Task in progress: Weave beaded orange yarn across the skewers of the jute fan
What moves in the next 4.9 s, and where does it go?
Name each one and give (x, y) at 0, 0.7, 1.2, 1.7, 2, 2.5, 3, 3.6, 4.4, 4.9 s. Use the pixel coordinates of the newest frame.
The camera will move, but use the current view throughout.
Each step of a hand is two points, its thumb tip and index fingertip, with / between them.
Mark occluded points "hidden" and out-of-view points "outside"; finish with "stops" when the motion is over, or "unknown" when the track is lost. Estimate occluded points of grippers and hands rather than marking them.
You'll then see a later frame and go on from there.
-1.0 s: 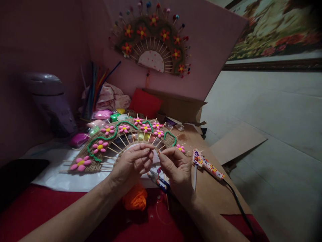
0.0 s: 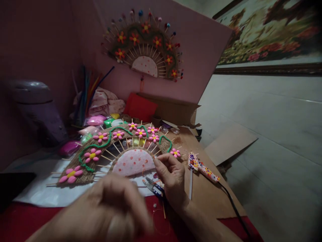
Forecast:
strand of orange yarn: (153, 157) (150, 161) (147, 161) (147, 162) (146, 162) (147, 164) (146, 162) (148, 167) (147, 170) (147, 170)
right hand: (156, 160)/(156, 166) (150, 166)/(150, 171) (147, 166)/(147, 170) (147, 166)/(148, 170) (149, 165)/(151, 171) (147, 167)/(148, 170) (149, 166)/(151, 172) (148, 171)/(152, 179) stops

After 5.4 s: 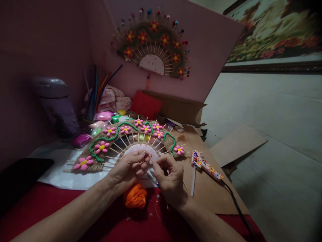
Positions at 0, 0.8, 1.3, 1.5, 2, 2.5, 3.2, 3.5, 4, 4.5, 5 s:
left hand: (148, 153)/(148, 155) (148, 156)/(149, 152) (148, 158)/(148, 151) (149, 158)/(148, 151) (149, 158)/(148, 151) (149, 158)/(148, 151) (150, 159)/(149, 151) (150, 160)/(149, 151) (150, 156)/(150, 156) stops

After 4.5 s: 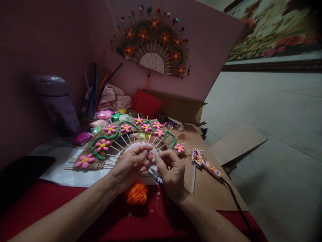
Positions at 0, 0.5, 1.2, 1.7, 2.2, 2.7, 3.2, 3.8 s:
right hand: (156, 157)/(157, 163) (155, 161)/(156, 167) (155, 161)/(157, 168) (156, 161)/(158, 168) (156, 160)/(158, 168) (157, 157)/(158, 164) (158, 155)/(158, 159) (157, 152)/(158, 156)

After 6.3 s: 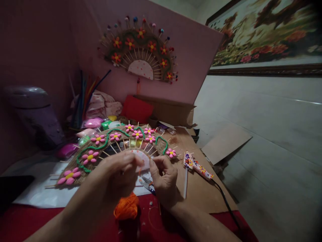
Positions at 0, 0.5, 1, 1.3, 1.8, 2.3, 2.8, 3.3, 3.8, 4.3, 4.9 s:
small thread snips: (150, 187) (150, 187) (150, 187) (150, 187) (150, 187) (150, 187) (150, 187) (150, 187) (150, 187) (150, 190) (158, 170)
strand of orange yarn: (150, 159) (147, 159) (143, 161) (142, 160) (143, 162) (141, 162) (143, 162) (144, 156) (143, 160) (136, 163) (138, 170)
left hand: (118, 173)/(126, 171) (147, 156)/(147, 159) (145, 154)/(137, 166) (136, 149)/(140, 156) (145, 156)/(136, 168) (132, 148)/(132, 158) (144, 159)/(143, 161) (141, 156)/(142, 156) (142, 156)/(141, 160) (139, 156)/(136, 158) (141, 163)/(138, 167)
right hand: (151, 163)/(151, 167) (148, 167)/(147, 168) (144, 168)/(143, 169) (145, 167)/(144, 169) (143, 168)/(142, 169) (143, 167)/(144, 171) (144, 167)/(143, 169) (146, 165)/(145, 167) (156, 154)/(152, 157) (156, 195)/(155, 191) (161, 170)/(156, 179)

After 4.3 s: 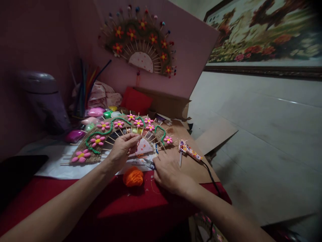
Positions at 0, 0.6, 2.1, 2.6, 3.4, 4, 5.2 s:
small thread snips: (151, 165) (161, 146) (154, 152) (157, 153) (156, 156) (149, 165) (149, 165)
strand of orange yarn: (140, 143) (143, 148) (145, 153) (145, 153) (143, 149) (142, 140) (139, 135)
left hand: (143, 137)/(140, 140) (145, 143)/(142, 146) (145, 150)/(146, 151) (146, 149)/(144, 152) (146, 143)/(144, 147) (136, 131)/(137, 134) (137, 134)/(138, 133)
right hand: (156, 171)/(155, 168) (162, 148)/(157, 156) (150, 147)/(154, 155) (154, 146)/(150, 153) (153, 158)/(153, 162) (142, 141)/(145, 144) unknown

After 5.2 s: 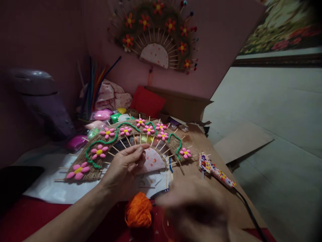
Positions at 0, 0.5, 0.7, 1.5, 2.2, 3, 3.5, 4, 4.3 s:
strand of orange yarn: (149, 149) (156, 163) (157, 165) stops
small purple bead: hidden (150, 155) (152, 159) (155, 163) stops
left hand: (146, 149)/(147, 146) (151, 157)/(152, 154) (152, 158)/(152, 154) (155, 160)/(157, 157) (156, 162)/(155, 158) (157, 164)/(156, 162) stops

